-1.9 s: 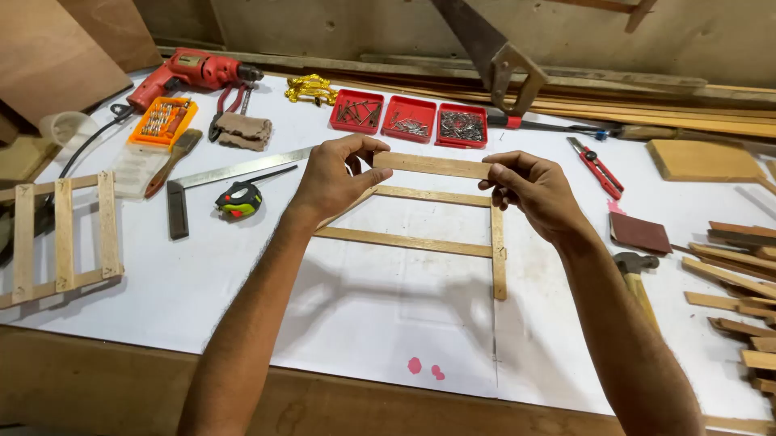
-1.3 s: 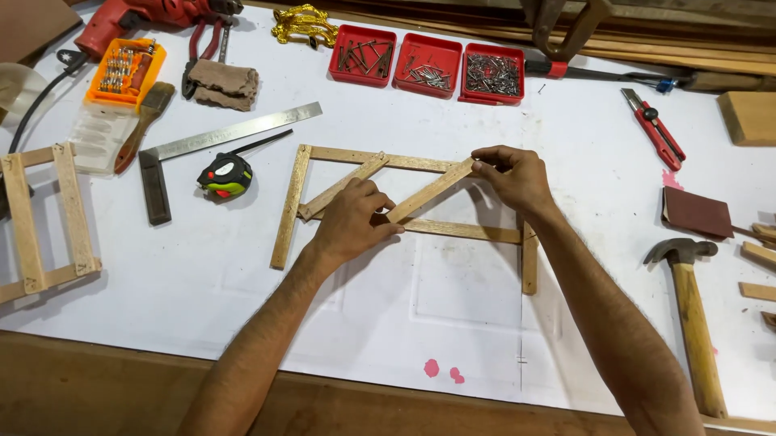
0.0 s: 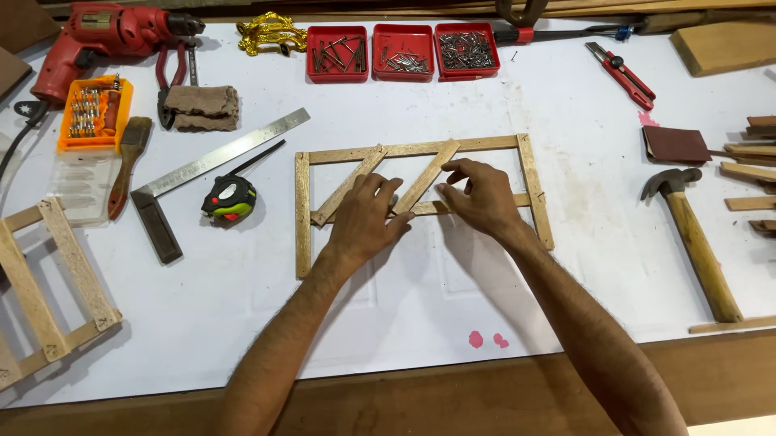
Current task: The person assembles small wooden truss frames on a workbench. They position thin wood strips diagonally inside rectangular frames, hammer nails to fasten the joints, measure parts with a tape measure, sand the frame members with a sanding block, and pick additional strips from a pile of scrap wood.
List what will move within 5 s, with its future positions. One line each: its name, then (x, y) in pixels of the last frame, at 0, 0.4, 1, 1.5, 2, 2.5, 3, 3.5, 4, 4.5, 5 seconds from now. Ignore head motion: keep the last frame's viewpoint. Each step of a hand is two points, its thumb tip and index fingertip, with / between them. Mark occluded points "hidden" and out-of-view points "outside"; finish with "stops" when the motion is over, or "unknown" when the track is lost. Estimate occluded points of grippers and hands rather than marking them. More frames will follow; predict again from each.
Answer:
left hand: (411, 219)/(398, 183) (414, 224)/(400, 198) (405, 226)/(412, 192) (411, 215)/(414, 193) (418, 206)/(410, 202) (421, 197)/(416, 189) (477, 149)/(469, 142) (470, 68)/(462, 64) (453, 67)/(451, 51) (464, 67)/(464, 48) (640, 103)/(627, 99)
right hand: (438, 190)/(445, 168) (434, 190)/(434, 174) (435, 190)/(436, 178) (436, 190)/(436, 179) (435, 190)/(435, 179) (462, 199)/(455, 171) (594, 169)/(591, 149) (529, 79)/(527, 71) (475, 66)/(473, 57) (492, 59)/(493, 56) (643, 99)/(635, 102)

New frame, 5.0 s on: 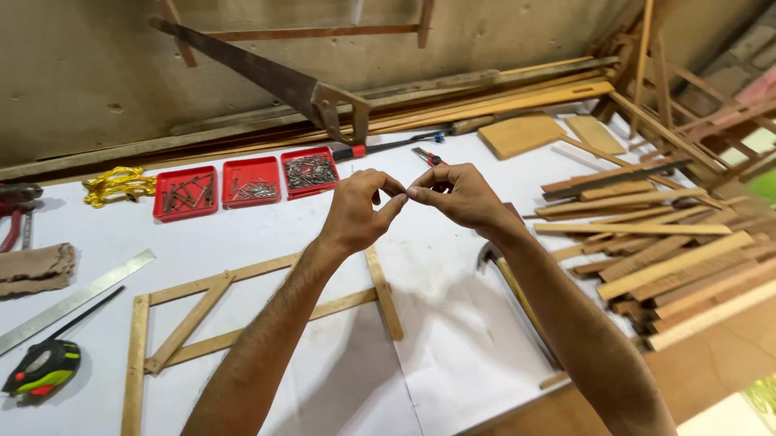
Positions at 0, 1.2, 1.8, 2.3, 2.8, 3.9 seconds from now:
claw hammer with wooden handle: (519, 300) (525, 297) (445, 285) (364, 276) (358, 267) (345, 279)
small metal nail: (406, 194) (482, 233) (361, 216) (295, 246) (299, 254) (296, 259)
left hand: (406, 199)/(398, 196) (480, 233)/(479, 231) (359, 217)/(357, 212) (294, 248)/(293, 244) (296, 255)/(297, 254) (301, 258)/(299, 256)
right hand: (411, 194)/(412, 196) (502, 275)/(507, 269) (411, 257)/(413, 246) (339, 261)/(345, 252) (337, 259)/(341, 244) (322, 269)/(325, 257)

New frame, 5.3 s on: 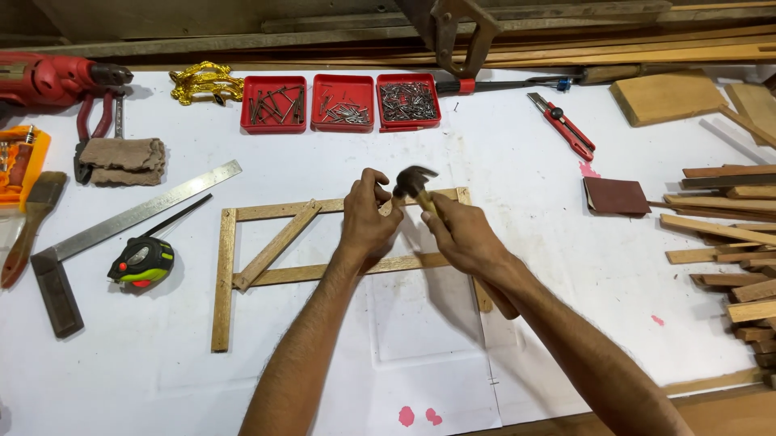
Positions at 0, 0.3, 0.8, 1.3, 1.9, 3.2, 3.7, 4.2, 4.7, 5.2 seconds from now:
claw hammer with wooden handle: (455, 237) (455, 231) (463, 240) (582, 259) (606, 299) (594, 286) stops
black and green tape measure: (142, 263) (142, 263) (142, 263) (142, 263) (142, 263) (142, 263) (142, 254) (197, 242) (414, 235) (489, 254)
left hand: (401, 202)/(386, 183) (398, 205)/(386, 186) (398, 216)/(384, 189) (516, 234)/(517, 199) (557, 257)/(565, 225) (163, 281)/(109, 240) (159, 275)/(120, 238) (218, 275)/(165, 223) (402, 267)/(363, 235) (461, 262)/(436, 251)
right hand: (425, 215)/(424, 202) (429, 205)/(428, 192) (431, 218)/(431, 206) (567, 252)/(579, 234) (593, 261)/(601, 244) (166, 282)/(159, 240) (160, 278)/(163, 239) (225, 211)/(224, 224) (423, 209)/(407, 207) (454, 287)/(465, 219)

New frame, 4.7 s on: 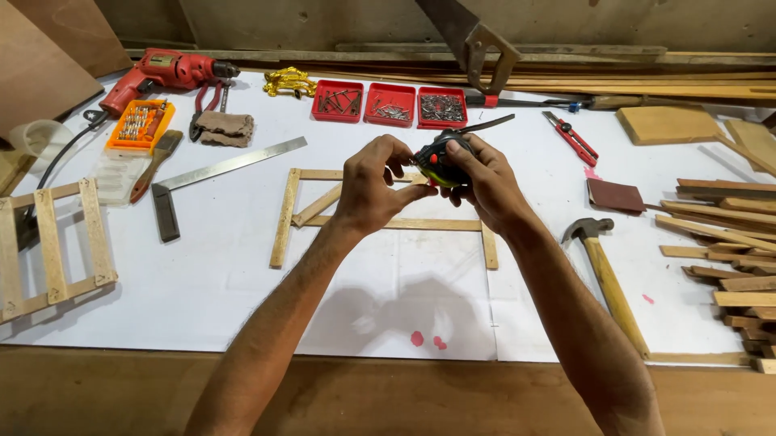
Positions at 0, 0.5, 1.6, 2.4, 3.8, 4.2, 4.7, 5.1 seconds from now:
black and green tape measure: (445, 162) (497, 181) (516, 189) (518, 189) (447, 187) (445, 187) (448, 188) (436, 230)
left hand: (434, 189)/(409, 157) (478, 193)/(459, 186) (429, 179)/(425, 176) (432, 184)/(427, 179) (358, 182)/(360, 179) (359, 182)/(360, 180) (351, 187)/(352, 180) (333, 216)/(333, 209)
right hand: (454, 143)/(441, 148) (471, 203)/(482, 143) (504, 186)/(501, 180) (505, 188)/(504, 181) (436, 188)/(438, 186) (436, 188)/(437, 186) (441, 190)/(438, 190) (421, 222)/(420, 224)

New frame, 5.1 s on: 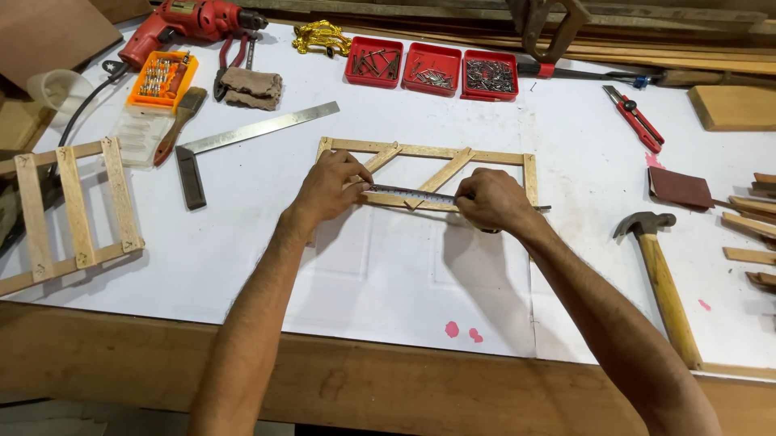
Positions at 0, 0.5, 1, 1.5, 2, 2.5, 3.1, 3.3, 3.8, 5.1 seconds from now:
black and green tape measure: (481, 212) (475, 221) (469, 223) (483, 213) (563, 229) (560, 238) (556, 239) (568, 244) (623, 275) (678, 263)
left hand: (368, 190)/(368, 183) (359, 193)/(359, 189) (352, 190)/(352, 187) (362, 184)/(364, 180) (446, 203)/(446, 200) (440, 203)/(437, 202) (437, 202)/(434, 202) (447, 194)/(446, 193) (592, 183)/(586, 179) (711, 218)/(720, 216)
right hand: (465, 203)/(462, 204) (451, 205)/(451, 204) (445, 206)/(445, 205) (462, 195)/(464, 194) (548, 211)/(548, 211) (543, 217)/(543, 217) (541, 216)/(542, 218) (554, 219)/(558, 220) (619, 290)/(632, 245) (713, 234)/(752, 232)

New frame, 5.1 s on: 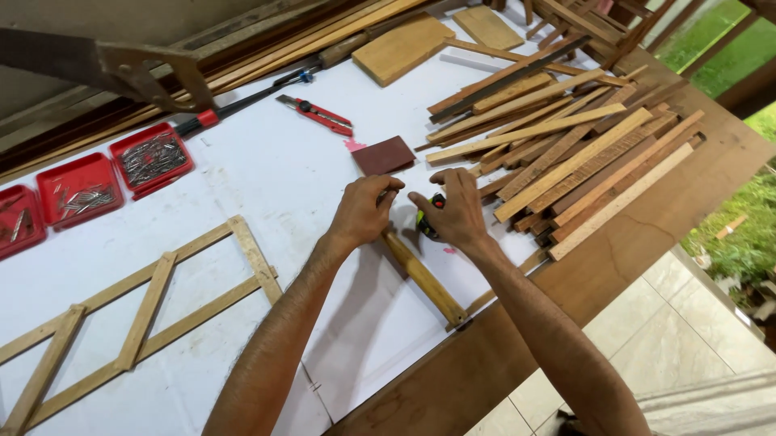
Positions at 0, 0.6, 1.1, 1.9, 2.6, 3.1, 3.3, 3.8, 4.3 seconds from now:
black and green tape measure: (432, 219) (448, 212) stops
small metal nail: hidden hidden hidden hidden hidden hidden (140, 146) (126, 165) (192, 220)
left hand: (394, 192)/(400, 185) (229, 234)/(233, 226) (97, 212)/(97, 201) (88, 175)/(95, 155) (85, 182)/(92, 159) (92, 185)/(95, 159) (91, 185)/(93, 160) (111, 174)/(107, 158) (185, 217)/(191, 214)
right hand: (412, 198)/(435, 180) (271, 242)/(279, 218) (160, 192)/(172, 180) (153, 168)/(148, 161) (153, 169)/(148, 165) (141, 155)/(144, 149) (151, 151)/(141, 146) (138, 167)/(136, 160) (192, 223)/(193, 187)

